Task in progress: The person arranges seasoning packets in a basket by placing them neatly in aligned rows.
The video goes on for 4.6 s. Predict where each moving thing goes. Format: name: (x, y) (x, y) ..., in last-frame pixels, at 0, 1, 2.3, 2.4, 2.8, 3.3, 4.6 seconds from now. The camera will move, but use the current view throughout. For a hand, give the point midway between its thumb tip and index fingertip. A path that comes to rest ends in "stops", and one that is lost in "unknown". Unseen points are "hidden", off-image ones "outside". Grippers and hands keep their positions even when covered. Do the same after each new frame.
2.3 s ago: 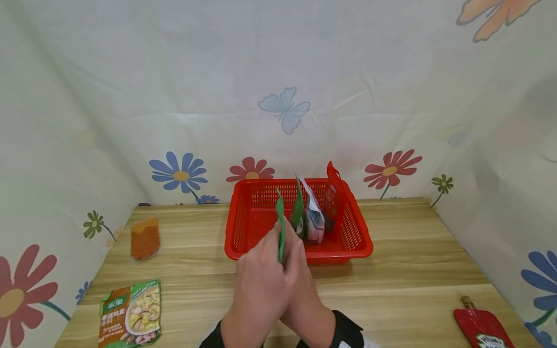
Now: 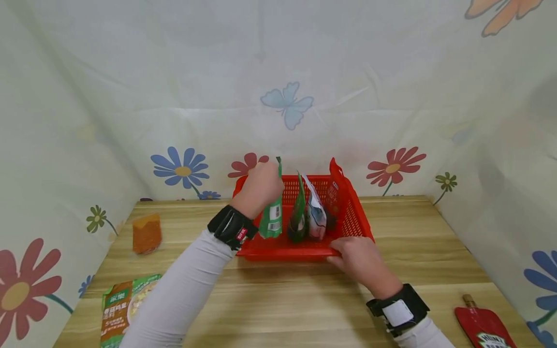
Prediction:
light green seasoning packet: (274, 205) (278, 208) (279, 220) (279, 221) (279, 217) stops
left hand: (283, 184) (287, 188) (288, 205) (289, 207) (289, 210) (286, 235) (271, 254)

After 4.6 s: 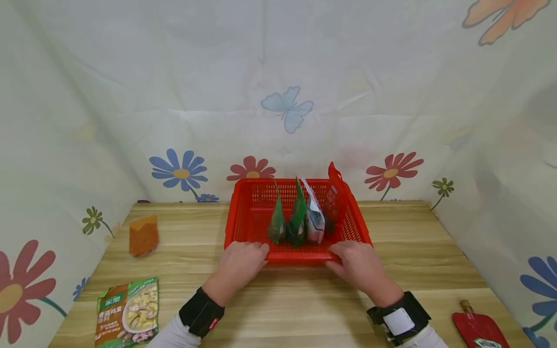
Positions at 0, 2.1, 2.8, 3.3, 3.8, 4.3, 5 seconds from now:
red Heinz ketchup pouch: (481, 333) (481, 333) (481, 333) (432, 304) (401, 286) (382, 274) (333, 266)
left hand: (269, 257) (268, 256) (269, 256) (269, 256) (271, 256) (274, 256) (305, 263)

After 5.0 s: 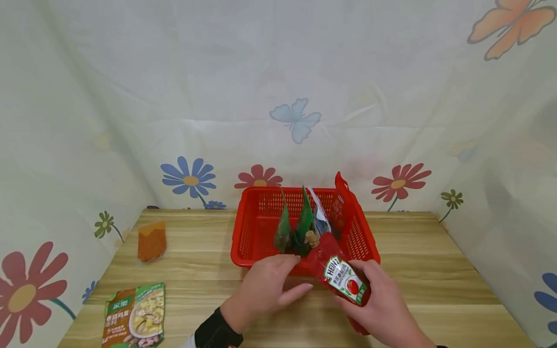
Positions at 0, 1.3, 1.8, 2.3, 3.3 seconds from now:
red Heinz ketchup pouch: (339, 276) (316, 279) (312, 290) (313, 324) (313, 321)
left hand: (311, 271) (314, 254) (321, 260) (325, 294) (325, 292)
right hand: (342, 277) (315, 276) (316, 282) (324, 312) (318, 319)

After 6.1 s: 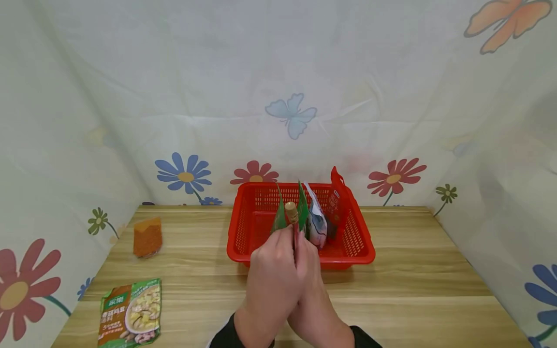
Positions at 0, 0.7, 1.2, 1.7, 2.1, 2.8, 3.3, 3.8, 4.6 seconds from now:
red Heinz ketchup pouch: (294, 244) (275, 258) (263, 247) (257, 221) (263, 209) (263, 214) (261, 216) stops
left hand: (306, 235) (290, 231) (276, 221) (268, 199) (270, 190) (271, 192) (270, 191) (270, 200) (260, 200)

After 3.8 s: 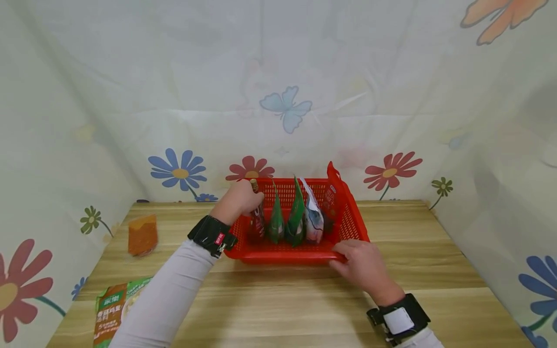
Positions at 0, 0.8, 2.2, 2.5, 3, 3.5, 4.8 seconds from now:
clear packet of orange spice powder: (143, 236) (143, 236) (143, 236) (143, 236) (150, 232) (152, 235) (202, 242)
left hand: (266, 197) (255, 196) (153, 231) (148, 227) (146, 228) (155, 228) (215, 234)
right hand: (332, 253) (332, 253) (331, 255) (331, 254) (331, 255) (331, 254) (320, 255)

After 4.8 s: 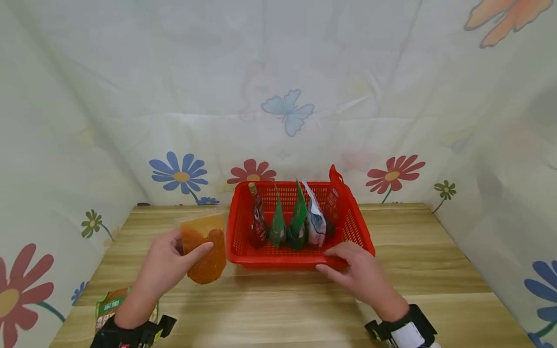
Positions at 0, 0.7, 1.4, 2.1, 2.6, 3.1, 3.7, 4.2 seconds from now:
clear packet of orange spice powder: (204, 249) (261, 267) (278, 267) (287, 245) (276, 241) (255, 236) (237, 232) (241, 213)
left hand: (216, 238) (272, 254) (283, 252) (294, 246) (298, 246) (264, 248) (242, 228) (247, 192)
right hand: (322, 259) (279, 286) (278, 278) (288, 264) (279, 272) (284, 271) (326, 261) (330, 260)

